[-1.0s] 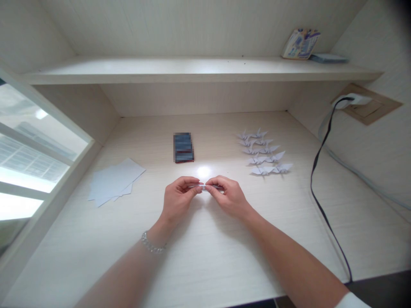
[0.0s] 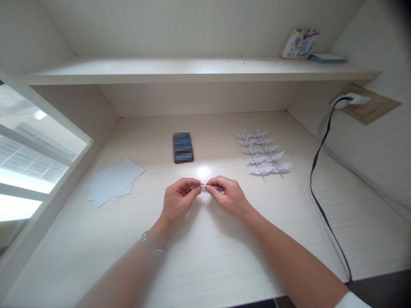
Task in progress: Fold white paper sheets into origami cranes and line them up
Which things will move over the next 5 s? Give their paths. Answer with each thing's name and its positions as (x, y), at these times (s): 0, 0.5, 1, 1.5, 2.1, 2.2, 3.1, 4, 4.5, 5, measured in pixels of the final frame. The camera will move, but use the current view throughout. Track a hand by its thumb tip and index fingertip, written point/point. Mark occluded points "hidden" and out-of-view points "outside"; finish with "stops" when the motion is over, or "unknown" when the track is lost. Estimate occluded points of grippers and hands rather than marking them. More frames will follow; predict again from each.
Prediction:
partly folded white origami paper: (203, 188) (203, 189) (205, 188) (206, 189) (206, 188) (205, 188) (205, 192) (207, 191) (207, 198) (214, 188)
left hand: (201, 189)/(200, 184) (202, 190)/(200, 184) (204, 190)/(206, 189) (203, 188)/(204, 188) (203, 187)/(203, 187) (203, 187)/(203, 187) (203, 188)/(204, 191) (200, 189)/(201, 190) (205, 197)/(206, 202) (196, 194)/(198, 198)
right hand: (209, 187)/(205, 189) (209, 189)/(205, 192) (208, 188)/(205, 188) (210, 186)/(206, 190) (212, 184)/(208, 188) (210, 186)/(207, 188) (209, 188)/(210, 193) (219, 187)/(216, 190) (212, 196)/(210, 200) (221, 184)/(219, 188)

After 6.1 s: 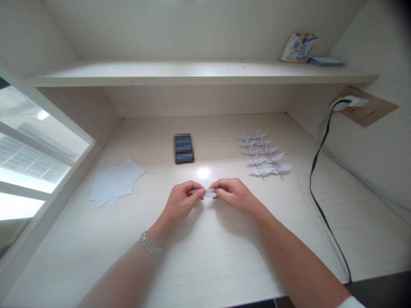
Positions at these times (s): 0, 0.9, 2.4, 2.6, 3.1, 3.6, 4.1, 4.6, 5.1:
partly folded white origami paper: (209, 193) (204, 186) (204, 180) (205, 181) (207, 180) (205, 178) (206, 178) stops
left hand: (205, 191)/(206, 193) (202, 185)/(203, 187) (202, 185)/(201, 184) (202, 186)/(202, 184) (204, 187)/(205, 185) (204, 188)/(208, 184) (203, 188)/(208, 183) (202, 187)/(206, 182) (205, 188)/(202, 182)
right hand: (219, 191)/(209, 194) (208, 187)/(206, 191) (208, 185)/(208, 186) (208, 186)/(209, 186) (210, 186)/(207, 185) (209, 185)/(203, 181) (208, 184)/(204, 180) (207, 185)/(203, 180) (212, 179)/(210, 180)

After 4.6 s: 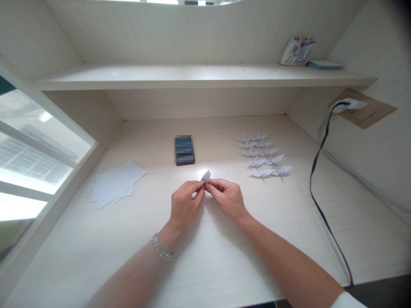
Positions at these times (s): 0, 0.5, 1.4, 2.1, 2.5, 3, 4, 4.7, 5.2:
partly folded white origami paper: (206, 178) (209, 179) (204, 186) (204, 188) (206, 192) (206, 194) (207, 196) (208, 187) (208, 184)
left hand: (203, 188)/(206, 184) (206, 190)/(203, 183) (203, 187)/(203, 184) (204, 187)/(205, 189) (207, 189)/(207, 192) (209, 191)/(208, 194) (211, 195)/(208, 197) (205, 191)/(207, 191) (203, 191)/(208, 187)
right hand: (208, 186)/(204, 182) (212, 180)/(211, 181) (206, 186)/(205, 186) (207, 184)/(206, 186) (208, 183)/(207, 185) (209, 183)/(210, 181) (212, 182)/(216, 179) (214, 185)/(214, 182) (213, 182)/(213, 183)

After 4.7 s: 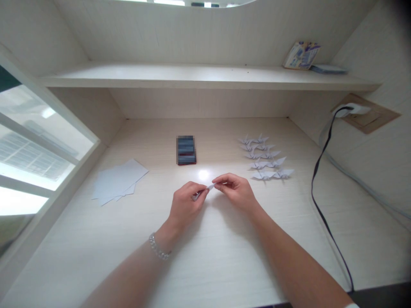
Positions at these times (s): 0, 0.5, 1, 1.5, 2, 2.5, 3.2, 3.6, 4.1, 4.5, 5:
partly folded white origami paper: (209, 187) (210, 184) (211, 184) (211, 186) (211, 187) (211, 189) (210, 189) (207, 197) (207, 191) (206, 192) (202, 188)
right hand: (216, 185)/(216, 183) (215, 183)/(215, 183) (215, 185)/(218, 184) (214, 187)/(214, 186) (214, 190)/(212, 185) (217, 189)/(212, 192) (214, 186)/(212, 182) (212, 185)/(212, 186) (207, 190)/(209, 194) (206, 189)/(208, 193) (204, 196)/(204, 191)

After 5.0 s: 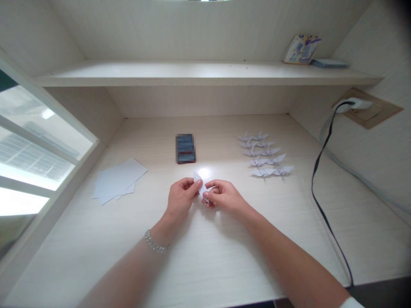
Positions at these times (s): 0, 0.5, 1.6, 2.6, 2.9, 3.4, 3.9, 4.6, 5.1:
partly folded white origami paper: (201, 187) (200, 186) (213, 181) (207, 184) (207, 185) (206, 186) (207, 189) stops
left hand: (202, 183)/(201, 188) (197, 179)/(197, 184) (205, 188)/(204, 194) (205, 188)/(203, 184) (206, 189)/(203, 184) (205, 188)/(204, 185) (208, 192)/(207, 188) stops
right hand: (203, 194)/(203, 189) (204, 203)/(203, 192) (220, 174)/(222, 172) (210, 185)/(212, 179) (210, 186)/(213, 182) (209, 189)/(210, 183) (209, 191)/(209, 188) (210, 190)/(210, 190) (209, 191)/(211, 186)

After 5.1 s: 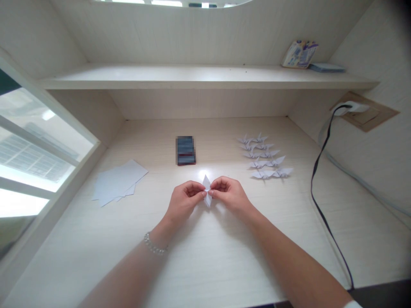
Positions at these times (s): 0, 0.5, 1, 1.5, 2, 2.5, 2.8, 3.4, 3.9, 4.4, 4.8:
partly folded white origami paper: (207, 191) (207, 191) (208, 190) (208, 190) (208, 190) (208, 189) (206, 188) (205, 187) (203, 184) stops
left hand: (206, 194)/(205, 191) (205, 192)/(204, 189) (205, 191)/(206, 188) (206, 192)/(205, 189) (207, 191)/(204, 189) (207, 191)/(200, 186) (205, 190)/(200, 186) (206, 189)/(198, 183) (202, 186)/(195, 180) (205, 188)/(200, 181) (205, 189)/(202, 181)
right hand: (209, 192)/(212, 188) (209, 193)/(214, 187) (209, 193)/(215, 188) (210, 193)/(216, 187) (209, 193)/(217, 187) (209, 189)/(212, 182) (209, 189)/(210, 195) (208, 187)/(209, 191) (210, 187)/(205, 185) stops

